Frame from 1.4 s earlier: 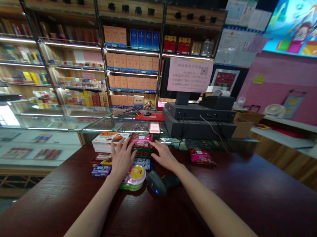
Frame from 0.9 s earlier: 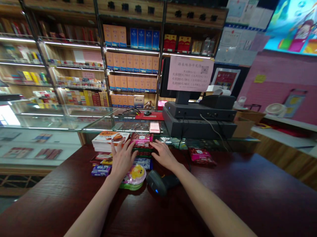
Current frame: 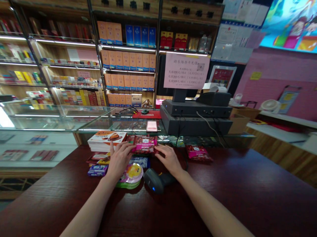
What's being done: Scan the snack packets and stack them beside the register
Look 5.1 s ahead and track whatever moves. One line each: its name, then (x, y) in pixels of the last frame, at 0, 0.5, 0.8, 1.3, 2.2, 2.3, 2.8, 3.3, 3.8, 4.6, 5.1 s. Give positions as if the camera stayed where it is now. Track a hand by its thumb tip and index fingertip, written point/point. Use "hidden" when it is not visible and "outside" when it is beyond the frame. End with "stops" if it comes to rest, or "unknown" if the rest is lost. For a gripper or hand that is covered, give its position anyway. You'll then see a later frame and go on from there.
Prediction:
pink and brown snack packet: (144, 144) (144, 143) (145, 144) (149, 145) (156, 150) stops
left hand: (131, 152)/(136, 147) (131, 153)/(136, 149) (132, 153)/(136, 149) (136, 153)/(139, 150) (142, 157)/(145, 155) (142, 157)/(145, 154) (144, 155)/(144, 151) (144, 153)/(143, 150) (143, 151)/(147, 141) (147, 158)/(147, 137) (146, 159)/(147, 140)
right hand: (156, 154)/(153, 147) (157, 154)/(152, 144) (158, 154)/(154, 144) (163, 156)/(159, 145) (172, 156)/(167, 151) (171, 156)/(167, 152) (169, 155)/(167, 154) (168, 153)/(167, 152) (167, 152)/(167, 152) (167, 148)/(168, 149) (166, 149)/(167, 149)

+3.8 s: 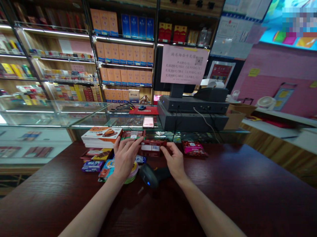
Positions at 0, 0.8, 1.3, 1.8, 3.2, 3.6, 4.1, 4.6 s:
pink and brown snack packet: (151, 147) (151, 146) (151, 147) (149, 148) (134, 142) stops
black handheld barcode scanner: (153, 176) (153, 176) (153, 176) (153, 176) (153, 175) (152, 175) (154, 159) (154, 154)
left hand: (138, 146)/(142, 136) (142, 154)/(142, 133) (141, 154)/(142, 136) (140, 155)/(143, 137) (129, 150)/(127, 133) stops
right hand: (162, 147)/(162, 147) (162, 143)/(163, 144) (161, 144)/(162, 145) (161, 146)/(160, 144) (163, 186)/(154, 164) (162, 185)/(154, 165) (160, 169)/(156, 153) (159, 164)/(157, 152)

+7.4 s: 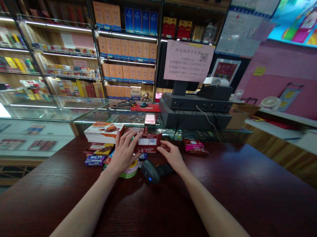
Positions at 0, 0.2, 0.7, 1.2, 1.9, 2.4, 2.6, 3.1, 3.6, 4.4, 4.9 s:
pink and brown snack packet: (147, 144) (148, 144) (149, 144) (151, 144) (148, 145) (149, 145) (151, 145) (155, 144) (166, 145) (195, 141) (201, 140)
left hand: (140, 150)/(141, 133) (140, 151)/(143, 134) (140, 150)/(142, 132) (137, 146)/(144, 134) (134, 143)/(136, 142) (134, 145)/(137, 146) (135, 145)/(139, 146) (139, 146)/(142, 148) (149, 147)/(152, 148) (179, 141)/(179, 141) (186, 141)/(187, 141)
right hand: (158, 148)/(158, 143) (158, 147)/(159, 146) (158, 147)/(160, 148) (161, 146)/(162, 147) (160, 152)/(159, 143) (160, 162)/(160, 141) (162, 158)/(161, 139) (168, 154)/(164, 140) (179, 153)/(174, 140) (204, 151)/(200, 138) (208, 151)/(204, 139)

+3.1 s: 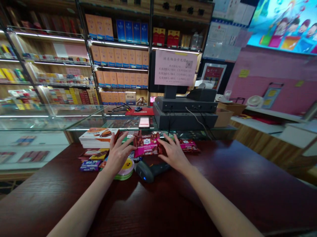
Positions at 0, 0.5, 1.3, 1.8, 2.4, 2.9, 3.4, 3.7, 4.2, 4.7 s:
pink and brown snack packet: (147, 145) (157, 144) (182, 140) (188, 140) (189, 140) (188, 142) stops
left hand: (133, 148)/(136, 150) (143, 148)/(146, 149) (171, 141)/(171, 141) (178, 141)/(179, 141) (180, 141)/(181, 141) (180, 142)/(180, 143) (180, 142)/(180, 143) (180, 142)/(180, 142) (175, 142)/(176, 142) (164, 142)/(166, 142)
right hand: (161, 154)/(157, 141) (171, 152)/(166, 141) (194, 149)/(190, 137) (199, 148)/(195, 138) (198, 148)/(194, 138) (199, 149)/(194, 140) (198, 149)/(194, 140) (198, 150)/(194, 140) (198, 149)/(194, 139) (186, 150)/(181, 139)

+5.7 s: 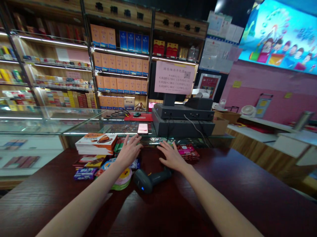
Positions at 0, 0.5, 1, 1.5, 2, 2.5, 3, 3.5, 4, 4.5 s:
green and brown snack packet: (122, 144) (122, 144) (122, 144) (122, 144) (129, 145) (131, 147) (133, 147) (134, 147) (138, 148) (143, 145)
left hand: (139, 150)/(142, 148) (132, 151)/(136, 147) (126, 149)/(128, 144) (124, 150)/(126, 147) (125, 152)/(127, 148) (128, 154)/(132, 150) (125, 155)/(134, 151) (124, 156)/(134, 151) (127, 156)/(135, 147) (130, 155)/(136, 149)
right hand: (161, 158)/(156, 147) (150, 159)/(146, 147) (143, 158)/(139, 145) (140, 157)/(136, 146) (142, 159)/(137, 147) (144, 158)/(140, 147) (147, 159)/(141, 149) (147, 157)/(142, 151) (150, 156)/(145, 151) (155, 157)/(149, 150)

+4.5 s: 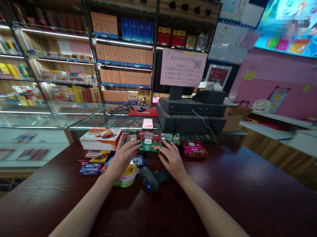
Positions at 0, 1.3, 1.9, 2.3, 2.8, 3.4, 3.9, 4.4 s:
green and brown snack packet: (148, 142) (151, 148) (152, 149) (152, 150) (151, 151) (143, 146) (138, 145) (136, 144)
left hand: (136, 152)/(142, 146) (139, 151)/(140, 145) (142, 153)/(145, 142) (142, 157)/(147, 140) (141, 158)/(147, 140) (135, 155)/(139, 138) (130, 153)/(134, 137) (128, 152)/(132, 137)
right hand: (162, 154)/(155, 147) (164, 149)/(163, 150) (164, 145)/(164, 148) (165, 143)/(164, 149) (165, 144)/(164, 145) (164, 147)/(163, 142) (167, 166)/(163, 148) (166, 186)/(156, 160)

